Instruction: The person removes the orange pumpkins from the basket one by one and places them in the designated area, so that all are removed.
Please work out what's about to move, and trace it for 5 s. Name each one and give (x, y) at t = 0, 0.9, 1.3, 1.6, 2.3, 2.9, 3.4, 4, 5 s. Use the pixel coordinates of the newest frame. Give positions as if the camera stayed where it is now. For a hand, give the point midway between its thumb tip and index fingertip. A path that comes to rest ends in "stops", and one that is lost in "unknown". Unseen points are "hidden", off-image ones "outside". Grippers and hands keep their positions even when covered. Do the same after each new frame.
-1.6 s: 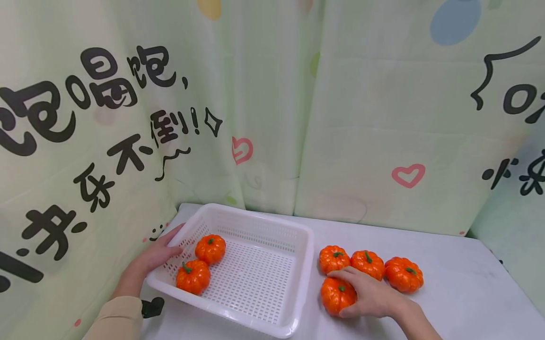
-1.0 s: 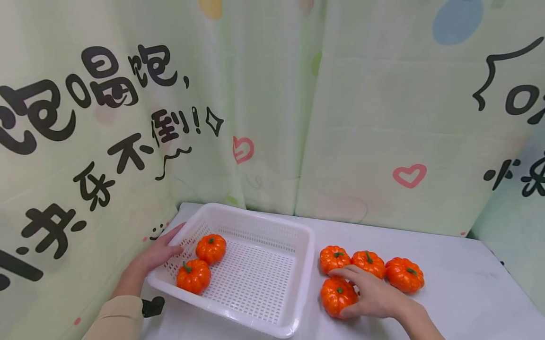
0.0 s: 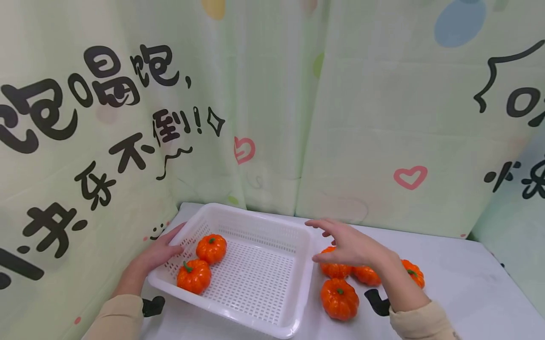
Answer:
small orange pumpkin: (212, 249) (212, 249) (212, 249) (212, 249) (212, 249) (211, 248) (217, 248) (229, 232) (286, 236)
right hand: (315, 239) (250, 223) (233, 229) (224, 235) (221, 245) (218, 246) (223, 245) (236, 231) (290, 234)

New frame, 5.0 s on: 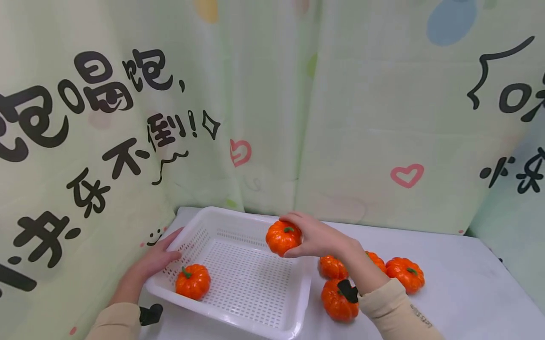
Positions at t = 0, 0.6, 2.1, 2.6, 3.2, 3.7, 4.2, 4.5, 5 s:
small orange pumpkin: (284, 238) (327, 245) (378, 300) (378, 301) (377, 307) stops
right hand: (288, 236) (330, 242) (379, 296) (378, 297) (385, 281) (362, 250) (324, 225) (305, 220) (266, 213)

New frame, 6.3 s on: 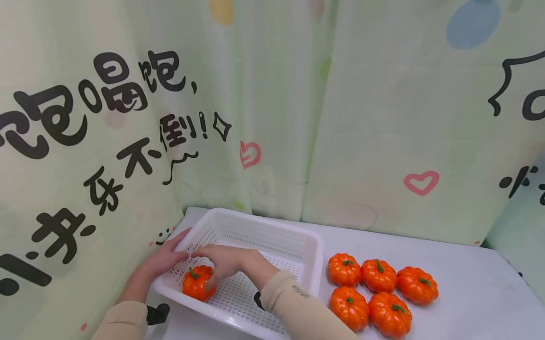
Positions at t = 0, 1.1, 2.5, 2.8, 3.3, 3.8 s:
small orange pumpkin: (198, 283) (201, 279) (297, 226) (332, 229) (382, 255) (419, 286)
right hand: (207, 269) (207, 275) (301, 224) (336, 228) (384, 251) (418, 281)

